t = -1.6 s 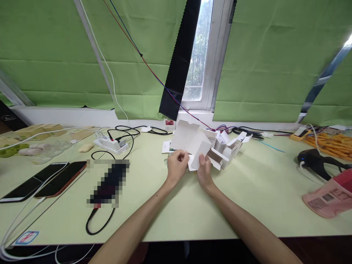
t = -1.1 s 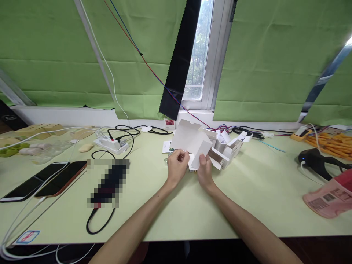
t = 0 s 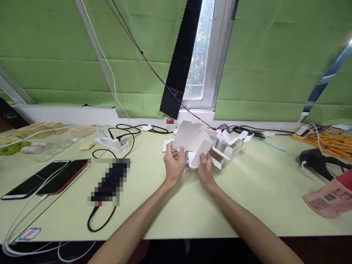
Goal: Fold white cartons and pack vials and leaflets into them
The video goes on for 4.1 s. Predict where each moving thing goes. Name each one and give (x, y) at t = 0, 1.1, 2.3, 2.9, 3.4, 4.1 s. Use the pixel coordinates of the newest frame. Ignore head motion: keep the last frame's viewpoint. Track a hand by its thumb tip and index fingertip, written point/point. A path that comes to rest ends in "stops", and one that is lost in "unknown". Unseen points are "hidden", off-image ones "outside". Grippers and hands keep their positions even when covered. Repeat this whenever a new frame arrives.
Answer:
white folding carton: (195, 143) (198, 144) (201, 145) stops
left hand: (184, 147)/(180, 146) (187, 151)/(184, 153) (190, 156)/(188, 157) (190, 155)/(188, 157) (189, 155)/(192, 149) (185, 155)/(192, 146)

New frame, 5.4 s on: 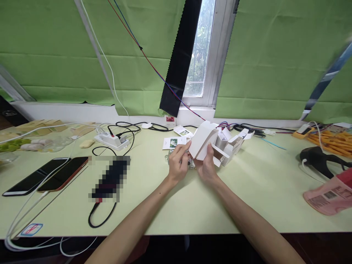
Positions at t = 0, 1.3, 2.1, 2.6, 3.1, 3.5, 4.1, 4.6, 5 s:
left hand: (186, 153)/(192, 142) (190, 152)/(192, 142) (193, 152)/(193, 143) (196, 155)/(194, 143) stops

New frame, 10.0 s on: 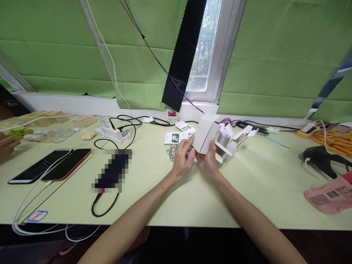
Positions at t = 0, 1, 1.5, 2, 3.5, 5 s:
right hand: (212, 138)/(199, 134) (213, 138)/(198, 136) (212, 139)/(197, 138) (211, 138)/(196, 137) (207, 140)/(195, 138) (205, 138)/(193, 139)

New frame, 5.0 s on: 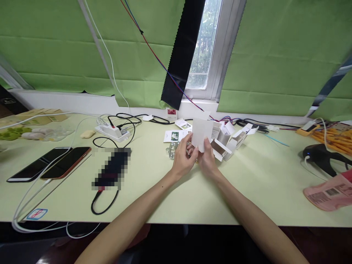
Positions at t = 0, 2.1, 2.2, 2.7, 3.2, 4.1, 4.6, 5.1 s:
white folding carton: (202, 133) (200, 131) (200, 132) (198, 130) (205, 136) (195, 139) stops
left hand: (197, 147)/(193, 134) (200, 151)/(198, 149) (200, 151)/(198, 149) (198, 148)/(196, 147) (203, 155)/(198, 152) (188, 142)/(193, 142) (186, 142)/(184, 153) (183, 142)/(184, 154)

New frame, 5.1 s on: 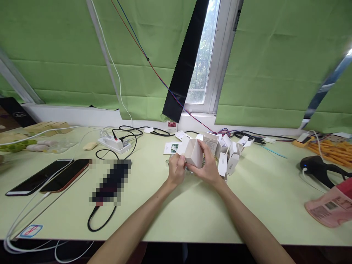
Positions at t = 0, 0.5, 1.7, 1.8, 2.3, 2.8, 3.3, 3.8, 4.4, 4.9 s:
white folding carton: (193, 153) (192, 152) (205, 149) (205, 148) (206, 148) (206, 147) (206, 148) (205, 147) (199, 152) (197, 151)
left hand: (183, 154)/(184, 166) (182, 154)/(184, 168) (187, 154)/(191, 159) (191, 155)/(191, 159) (199, 163)/(197, 164) (198, 166)/(200, 163) (198, 165)/(200, 163) (197, 166)/(199, 165) (190, 157)/(192, 152) (187, 156)/(189, 150)
right hand: (187, 163)/(197, 139) (187, 163)/(196, 139) (203, 148)/(205, 139) (205, 146)/(206, 140) (208, 144)/(207, 141) (208, 144)/(206, 141) (207, 144)/(206, 142) (205, 146)/(205, 142) (193, 155)/(202, 140) (191, 156)/(201, 140)

